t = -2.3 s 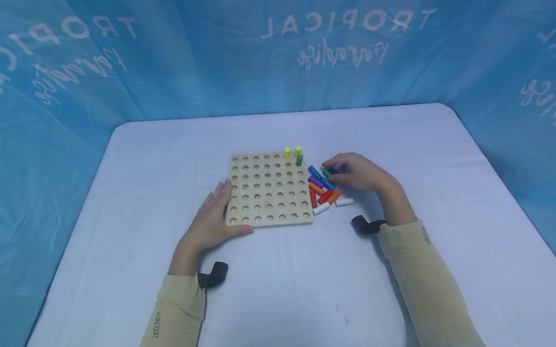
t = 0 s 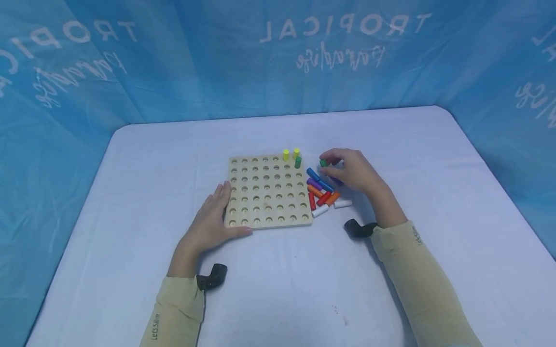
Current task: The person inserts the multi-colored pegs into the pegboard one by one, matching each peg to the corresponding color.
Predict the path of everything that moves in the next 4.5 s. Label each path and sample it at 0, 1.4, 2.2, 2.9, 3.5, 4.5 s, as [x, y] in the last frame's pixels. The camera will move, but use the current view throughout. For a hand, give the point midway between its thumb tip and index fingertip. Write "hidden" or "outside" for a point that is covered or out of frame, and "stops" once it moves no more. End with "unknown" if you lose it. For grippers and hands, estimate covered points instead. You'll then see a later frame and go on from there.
green peg: [324, 164] [320, 160] [292, 155] [286, 161] stops
right hand: [322, 165] [318, 161] [291, 155] [286, 161] [285, 165] [313, 160]

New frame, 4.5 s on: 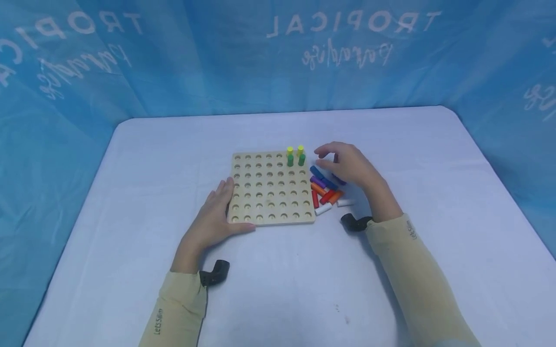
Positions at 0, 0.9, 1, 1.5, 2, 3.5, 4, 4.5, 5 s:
blue peg: [316, 172] [315, 169] [315, 167] [315, 162] [315, 158] [305, 164] [304, 168] stops
right hand: [318, 158] [314, 171] [314, 171] [315, 165] [315, 159] [306, 166] [304, 170] stops

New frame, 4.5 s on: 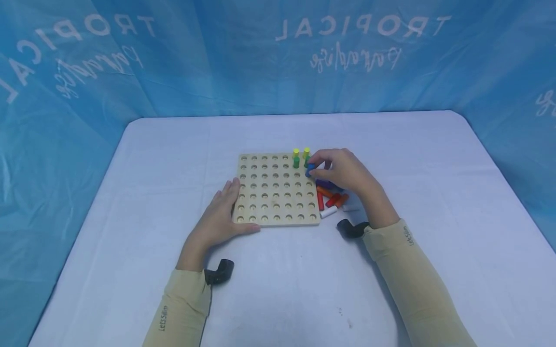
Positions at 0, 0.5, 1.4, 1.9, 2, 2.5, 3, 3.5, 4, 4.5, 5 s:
blue peg: hidden hidden [337, 184] [336, 183] [336, 183] [334, 171] [334, 162] [332, 163] [330, 162] [328, 161] [318, 159]
right hand: [310, 171] [311, 172] [325, 170] [333, 184] [333, 185] [333, 174] [333, 164] [333, 165] [331, 163] [327, 161] [318, 161]

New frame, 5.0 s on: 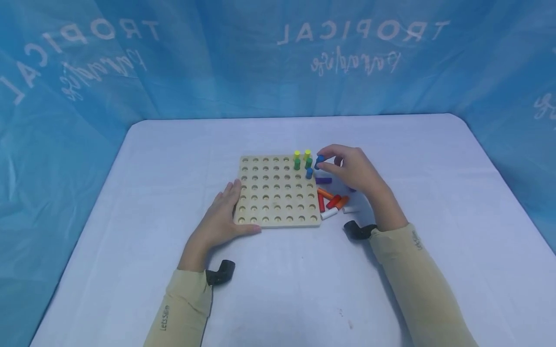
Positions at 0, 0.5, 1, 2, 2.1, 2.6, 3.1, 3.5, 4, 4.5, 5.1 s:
blue peg: [319, 161] [308, 159] [301, 164] [299, 171] stops
right hand: [319, 162] [308, 159] [300, 165] [298, 174] [298, 174] [297, 175] [301, 172] [316, 161] [328, 162] [322, 178] [321, 181]

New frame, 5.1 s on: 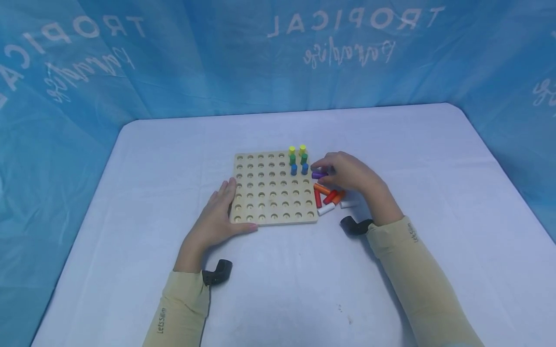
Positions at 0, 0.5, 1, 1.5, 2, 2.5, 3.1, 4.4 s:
purple peg: [319, 174] [319, 168] [320, 161] [321, 159] [320, 159] [317, 160] [313, 165] [306, 177]
right hand: [317, 177] [318, 171] [319, 164] [320, 161] [320, 162] [317, 162] [314, 168] [308, 181]

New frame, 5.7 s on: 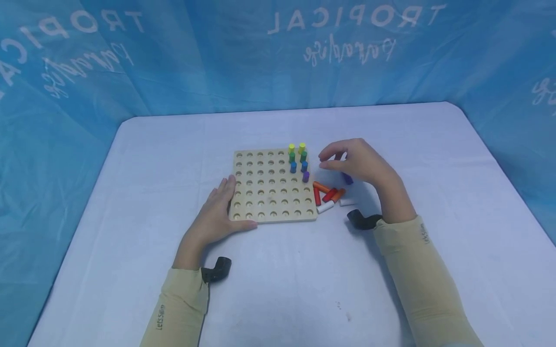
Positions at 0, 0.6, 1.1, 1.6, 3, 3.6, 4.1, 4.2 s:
purple peg: [347, 178] [347, 178] [347, 178] [348, 177] [337, 161] [331, 157] [322, 158] [318, 157]
right hand: [322, 165] [330, 160] [341, 162] [347, 168] [337, 162] [333, 158] [322, 158] [319, 159]

